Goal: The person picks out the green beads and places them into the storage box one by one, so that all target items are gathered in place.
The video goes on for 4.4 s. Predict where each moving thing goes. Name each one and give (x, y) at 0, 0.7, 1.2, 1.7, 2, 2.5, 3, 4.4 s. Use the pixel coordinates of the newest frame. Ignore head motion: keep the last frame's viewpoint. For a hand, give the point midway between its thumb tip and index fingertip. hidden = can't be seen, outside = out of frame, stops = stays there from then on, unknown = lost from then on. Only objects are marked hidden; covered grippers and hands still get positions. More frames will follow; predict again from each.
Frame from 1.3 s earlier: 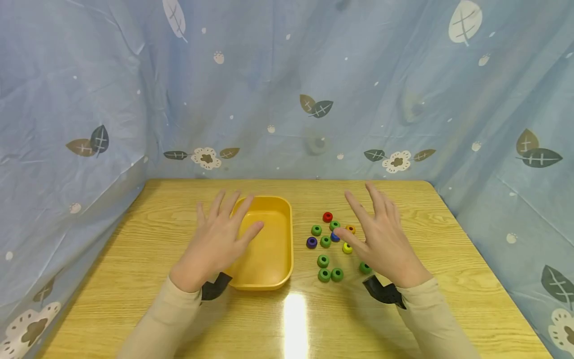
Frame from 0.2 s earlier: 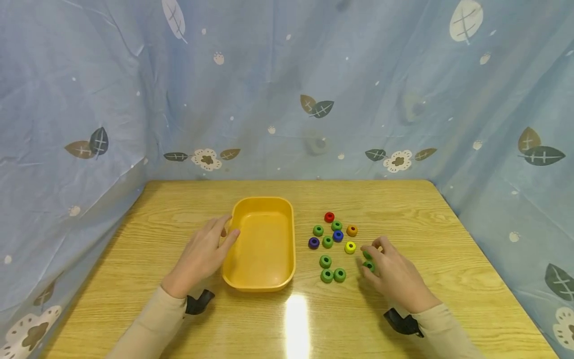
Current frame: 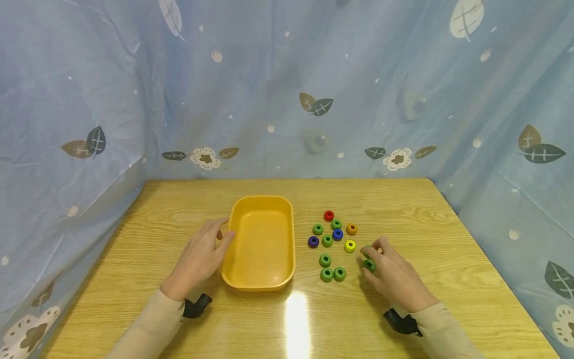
green bead: (369, 265) (367, 266) (366, 266) (361, 256) (340, 247) (314, 236) (290, 226) (247, 218)
right hand: (365, 263) (364, 270) (365, 271) (358, 259) (339, 251) (312, 241) (288, 230) (242, 221)

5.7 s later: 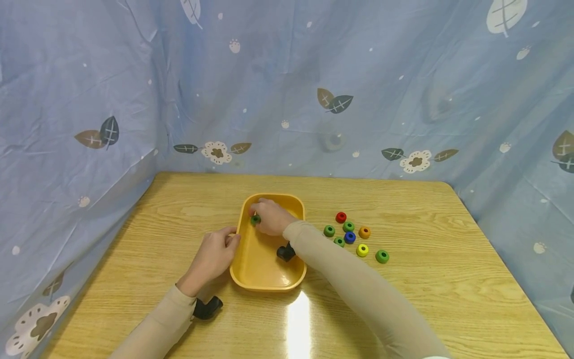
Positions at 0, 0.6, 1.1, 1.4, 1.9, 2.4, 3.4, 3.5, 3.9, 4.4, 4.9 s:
right hand: (252, 222) (253, 221) (257, 216) (267, 211) (285, 209) (309, 211) (329, 219) (329, 220) (329, 223) (327, 228) (326, 231)

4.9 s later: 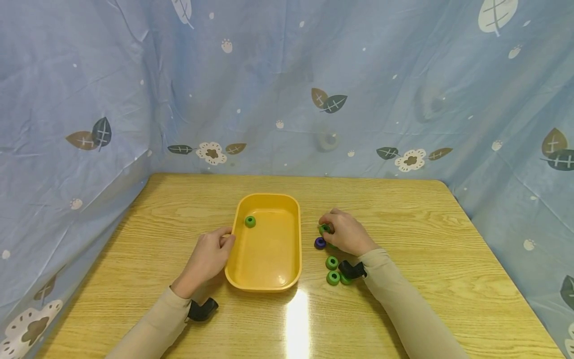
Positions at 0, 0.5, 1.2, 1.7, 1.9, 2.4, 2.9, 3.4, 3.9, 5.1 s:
green bead: (325, 228) (325, 228) (326, 225) (318, 220) (312, 215) (289, 210) (274, 210) (265, 213) (262, 217) (262, 219)
right hand: (322, 231) (322, 231) (322, 226) (316, 222) (308, 217) (286, 213) (270, 214) (260, 217) (259, 220) (258, 222)

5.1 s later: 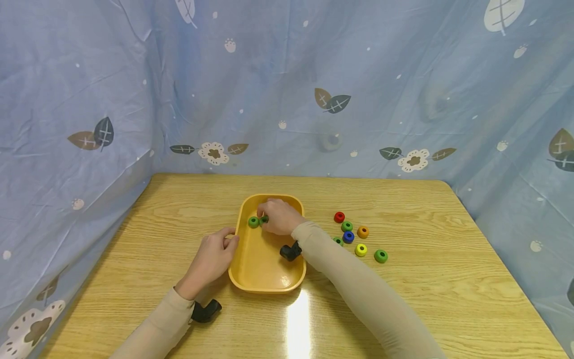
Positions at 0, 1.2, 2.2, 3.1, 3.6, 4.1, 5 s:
right hand: (260, 222) (279, 215) (323, 212) (344, 217) (346, 222) stops

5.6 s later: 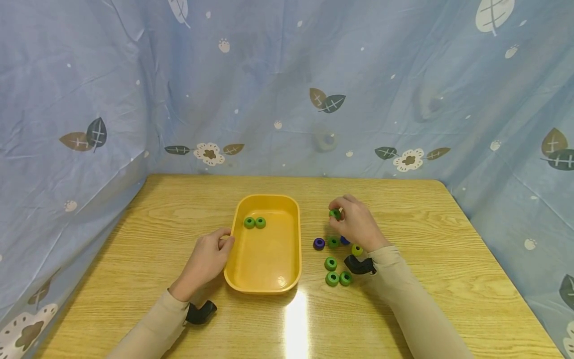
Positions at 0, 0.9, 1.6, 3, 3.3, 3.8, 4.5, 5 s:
green bead: (335, 214) (303, 213) (274, 210) (246, 226) (246, 228) stops
right hand: (332, 215) (299, 215) (269, 214) (242, 229) (242, 232) (242, 233) (242, 230) (249, 223)

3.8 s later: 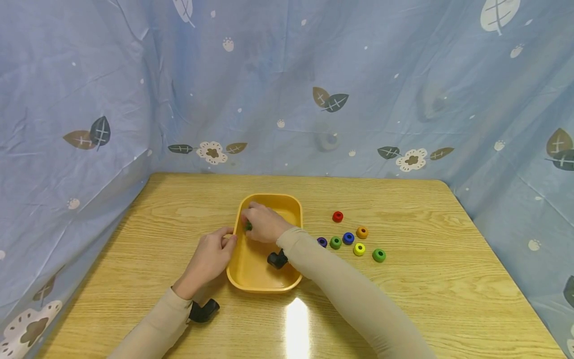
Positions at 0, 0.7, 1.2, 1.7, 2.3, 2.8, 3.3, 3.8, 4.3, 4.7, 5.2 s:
right hand: (245, 232) (245, 229) (251, 222) (262, 220) (281, 224) (299, 225) (311, 227) (326, 230) (332, 237) (334, 241) (333, 247)

